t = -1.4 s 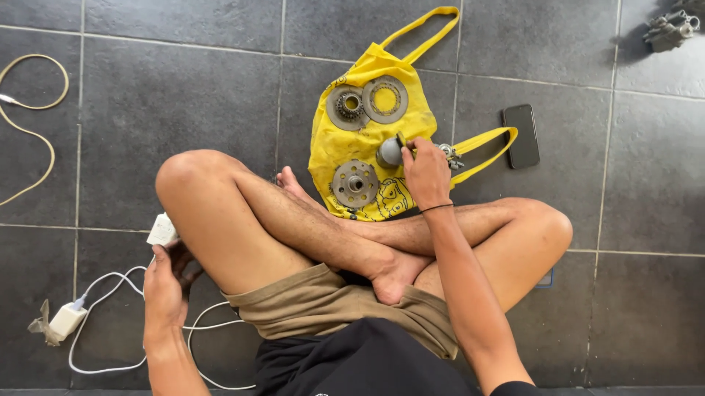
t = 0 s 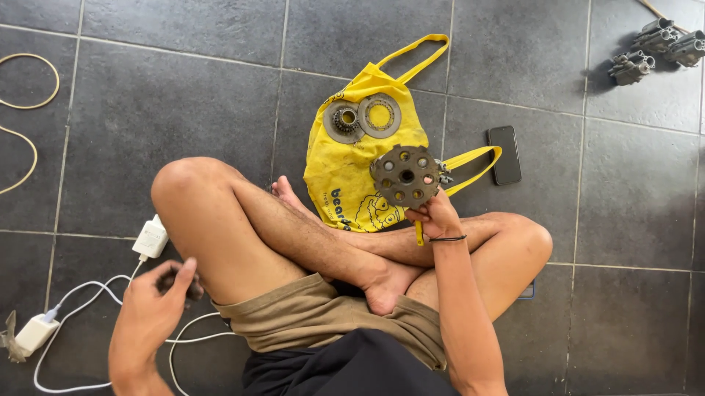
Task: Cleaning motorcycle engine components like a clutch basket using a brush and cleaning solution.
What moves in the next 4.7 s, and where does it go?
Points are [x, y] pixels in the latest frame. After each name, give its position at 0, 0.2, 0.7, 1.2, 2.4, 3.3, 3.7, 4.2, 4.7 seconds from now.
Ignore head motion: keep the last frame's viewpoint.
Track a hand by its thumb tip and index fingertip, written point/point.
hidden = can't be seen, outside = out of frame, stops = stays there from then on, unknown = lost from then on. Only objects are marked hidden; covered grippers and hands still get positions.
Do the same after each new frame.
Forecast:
round metal clutch hub with holes: [407, 176] [421, 167] [448, 173] [455, 182] [383, 172] stops
yellow-handled brush: [419, 229] [427, 222] [441, 229] [445, 239] [405, 220] [402, 222] [406, 228] stops
gray metal piston: [384, 166] [384, 166] [390, 165] [365, 165] hidden hidden hidden hidden hidden
left hand: [193, 261]/[198, 293] [259, 223]/[251, 223] [395, 198]/[409, 164] [355, 183]/[360, 148] [379, 185]/[377, 167] [376, 180]/[378, 166] [386, 185]/[385, 149] [380, 178]/[378, 164] [376, 182]/[382, 157]
right hand: [415, 183]/[421, 193] [431, 177]/[438, 187] [455, 182]/[461, 196] [487, 189]/[464, 190] [397, 161]/[395, 168] [398, 166]/[406, 169] [401, 165]/[415, 171] [403, 162]/[413, 166] [400, 169]/[400, 178]

